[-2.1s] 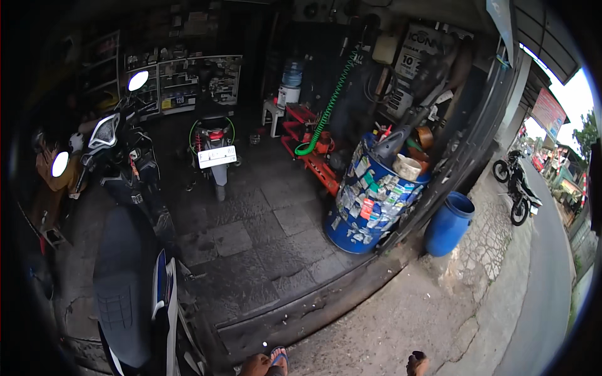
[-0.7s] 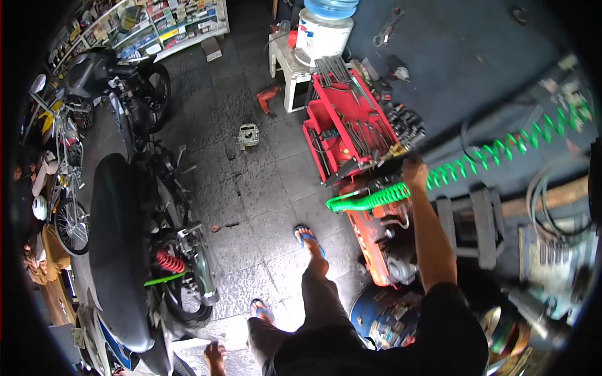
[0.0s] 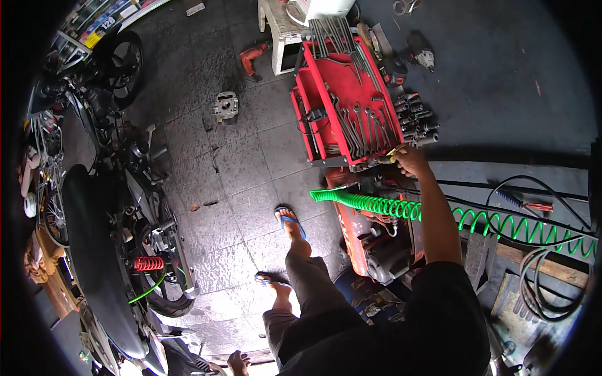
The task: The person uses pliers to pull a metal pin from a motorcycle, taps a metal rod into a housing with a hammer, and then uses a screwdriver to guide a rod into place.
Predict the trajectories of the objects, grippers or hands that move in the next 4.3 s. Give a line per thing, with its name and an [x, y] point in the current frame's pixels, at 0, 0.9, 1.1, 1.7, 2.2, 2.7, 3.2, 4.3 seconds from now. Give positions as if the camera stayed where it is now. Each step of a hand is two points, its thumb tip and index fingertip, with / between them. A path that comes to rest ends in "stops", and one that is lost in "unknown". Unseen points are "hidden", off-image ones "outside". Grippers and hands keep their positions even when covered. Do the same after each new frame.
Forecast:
long screwdriver with yellow and black handle: [388, 156] outside outside outside outside outside outside [158, 363]
left hand: [237, 349]/[239, 348] outside outside outside outside outside outside [166, 366]/[165, 365]
right hand: [393, 152]/[394, 154] outside outside outside outside outside outside [157, 371]/[157, 368]

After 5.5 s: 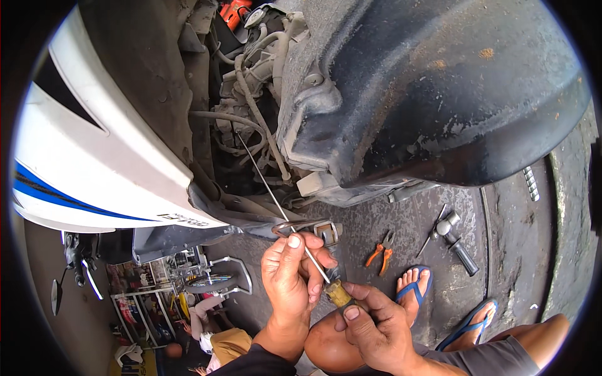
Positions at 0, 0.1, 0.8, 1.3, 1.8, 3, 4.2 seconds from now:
long screwdriver with yellow and black handle: [299, 237] [299, 236] [298, 241] [306, 237] [302, 233] [457, 284] [407, 261]
thin metal rod: [432, 231] [432, 231] [432, 231] [432, 231] [432, 231] [432, 231] [451, 238]
left hand: [287, 235]/[316, 243] [286, 236]/[316, 243] [291, 243]/[321, 247] [294, 228]/[320, 235] [300, 239]/[327, 247] [282, 331]/[325, 320] [426, 245]/[432, 245]
right hand: [346, 306]/[339, 287] [345, 306]/[338, 287] [333, 302]/[329, 274] [351, 293]/[352, 270] [341, 301]/[356, 290] [472, 309]/[475, 299] [489, 219]/[487, 223]

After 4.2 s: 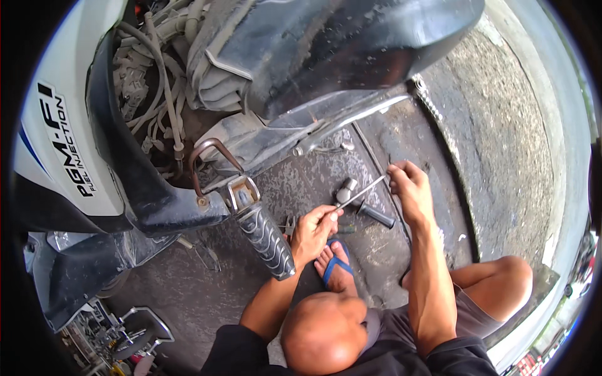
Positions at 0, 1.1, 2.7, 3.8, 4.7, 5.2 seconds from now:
thin metal rod: [361, 193] [436, 31] [167, 79] [160, 84] [160, 87] [163, 94]
left hand: [335, 213]/[340, 212] [369, 273]/[371, 256] [194, 119]/[172, 85] [201, 110]/[177, 99] [196, 114]/[174, 102] [178, 100]/[165, 100]
right hand: [391, 168]/[389, 173] [499, 82]/[476, 62] [208, 124]/[208, 91] [211, 142]/[205, 111] [208, 143]/[203, 105] [194, 140]/[187, 104]

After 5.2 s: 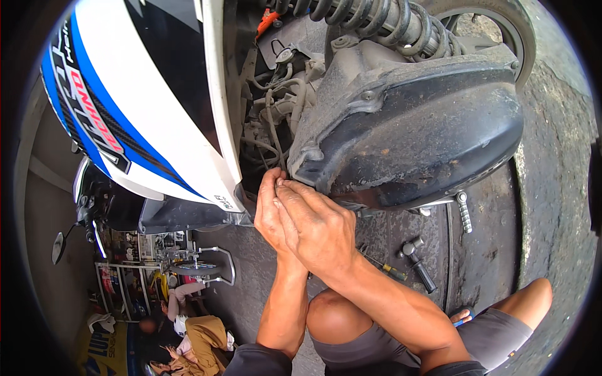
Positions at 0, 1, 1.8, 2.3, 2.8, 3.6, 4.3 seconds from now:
ball-peen hammer with black handle: [418, 265] [418, 265] [367, 276] [355, 268] [371, 243] [368, 243] [346, 233]
left hand: [281, 183]/[279, 169] [273, 177]/[268, 166] [279, 171]/[275, 160] stops
right hand: [283, 207]/[284, 188] [314, 236]/[317, 222] [357, 288]/[371, 273] [326, 256]/[336, 245] [352, 261]/[363, 257] [354, 265]/[362, 260] [336, 248]/[345, 243]

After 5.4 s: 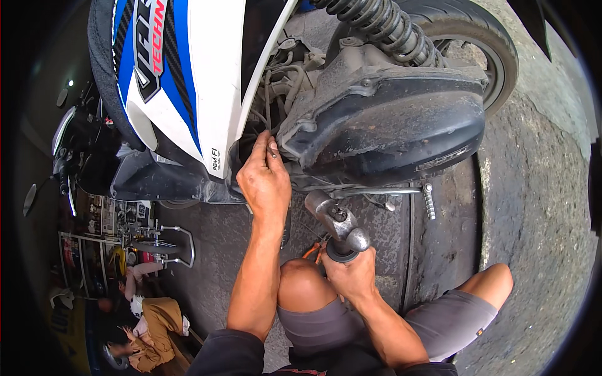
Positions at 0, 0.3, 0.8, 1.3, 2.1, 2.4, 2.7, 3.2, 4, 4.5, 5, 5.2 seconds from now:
ball-peen hammer with black handle: [340, 230] [342, 230] [338, 225] [356, 249] [379, 250] [387, 255] stops
right hand: [324, 249]/[331, 244] [325, 249]/[332, 243] [323, 246]/[330, 237] [306, 222]/[316, 211] [371, 268]/[384, 256] [322, 212]/[323, 204] [286, 168]/[290, 156] [275, 168]/[278, 157] [271, 167]/[273, 156] stops

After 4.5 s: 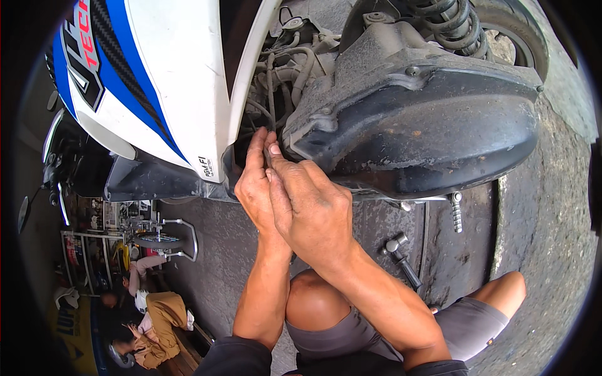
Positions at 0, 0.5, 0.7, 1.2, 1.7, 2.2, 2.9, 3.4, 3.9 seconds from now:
thin metal rod: [267, 156] [267, 157] [264, 156] [257, 156] [257, 162] [265, 159] [282, 158] [267, 151] hidden
ball-peen hammer with black handle: [403, 261] [403, 261] [403, 261] [403, 261] [403, 261] [390, 254] [328, 225] [396, 252] [409, 251]
left hand: [272, 145]/[262, 130] [271, 143]/[261, 130] [271, 144]/[260, 131] [266, 148]/[257, 130] [258, 152]/[251, 137] [260, 149]/[257, 133] [272, 153]/[264, 136] [272, 143]/[268, 133] [255, 284]/[256, 255]
right hand: [277, 176]/[279, 159] [277, 178]/[278, 157] [276, 178]/[276, 156] [267, 176]/[269, 157] [292, 198]/[293, 182] [384, 269]/[401, 256] [316, 243]/[330, 229] [390, 265]/[402, 264] [400, 252]/[413, 244]

